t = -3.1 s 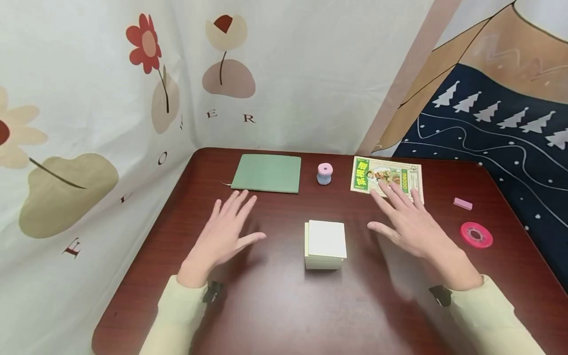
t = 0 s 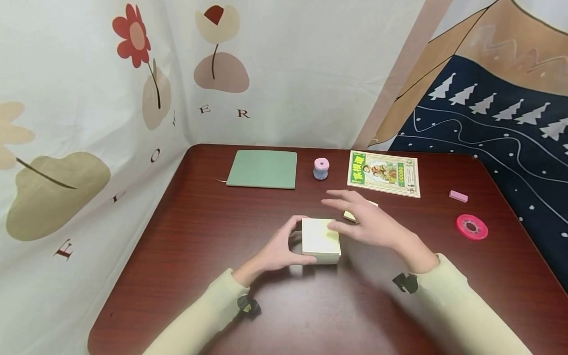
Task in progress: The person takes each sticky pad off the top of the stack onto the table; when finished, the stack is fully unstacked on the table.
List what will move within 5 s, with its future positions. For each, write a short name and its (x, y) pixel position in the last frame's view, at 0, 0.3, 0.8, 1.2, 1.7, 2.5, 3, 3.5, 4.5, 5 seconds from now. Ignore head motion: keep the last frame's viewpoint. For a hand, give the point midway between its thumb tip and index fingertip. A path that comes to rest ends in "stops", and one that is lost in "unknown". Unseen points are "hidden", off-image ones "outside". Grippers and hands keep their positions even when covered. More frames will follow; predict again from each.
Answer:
yellow sticky pad: (320, 237) (320, 237) (320, 237) (338, 218) (395, 207) (402, 215) stops
pale yellow sticky pad: hidden hidden hidden (321, 239) (321, 239) (321, 239) (321, 239) (321, 239) (326, 214) (327, 196)
right hand: (318, 217) (300, 244) (301, 245) (321, 224) (381, 209) (389, 218) (377, 214) (312, 241) (313, 220) (316, 199)

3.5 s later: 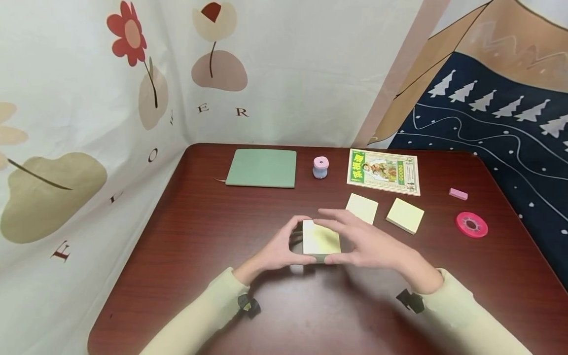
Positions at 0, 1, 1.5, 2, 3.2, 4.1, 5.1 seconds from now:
pale yellow sticky pad: (321, 238) (326, 213) (327, 195) stops
blue sticky pad: hidden (320, 239) (320, 239) (320, 239) (320, 239) (418, 225) (439, 237)
right hand: (313, 241) (313, 220) (316, 198) (312, 201) (304, 245) (400, 228) (424, 239)

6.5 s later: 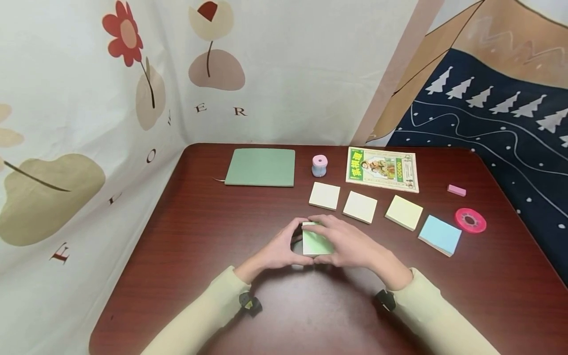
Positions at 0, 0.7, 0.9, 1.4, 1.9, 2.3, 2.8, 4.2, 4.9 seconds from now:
green sticky pad: (319, 240) (364, 235) (386, 239) (391, 244) stops
pink sticky pad: hidden (321, 240) (321, 240) (321, 240) (321, 240) (320, 241) (320, 240) (431, 267) (434, 265)
right hand: (300, 244) (346, 239) (369, 241) (376, 245) (347, 237) (305, 243) (303, 246) (415, 271) (402, 260)

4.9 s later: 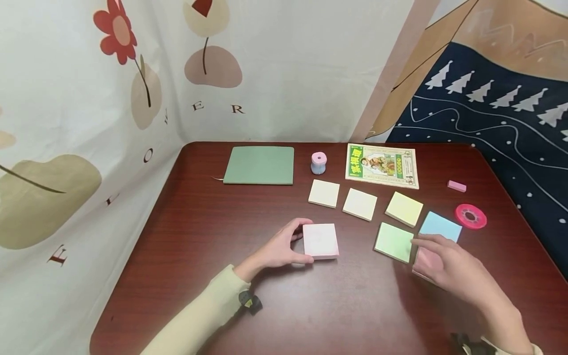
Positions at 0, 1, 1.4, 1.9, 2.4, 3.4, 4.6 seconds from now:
light pink sticky pad: (320, 240) (324, 240) (363, 247) (360, 260) stops
blue sticky pad: hidden (316, 240) (316, 240) (316, 240) (316, 240) (317, 239) (458, 235)
right hand: (402, 257) (315, 245) (351, 253) (350, 267) (347, 262) (306, 247) (441, 241)

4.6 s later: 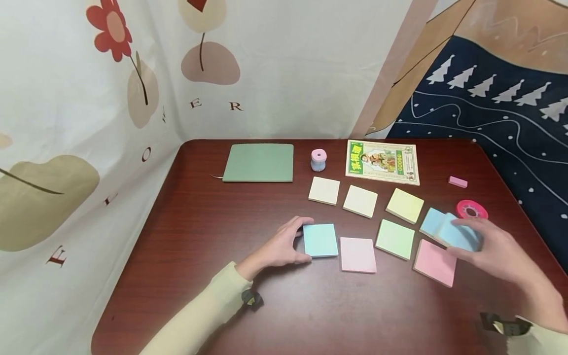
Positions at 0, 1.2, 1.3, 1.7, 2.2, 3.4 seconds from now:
blue sticky pad: (460, 234) (486, 243) stops
blue sticky pad: (320, 240) (320, 240) (320, 240) (320, 240) (319, 240) (489, 276)
right hand: (442, 239) (440, 229) (413, 229) (320, 247) (309, 247) (474, 284)

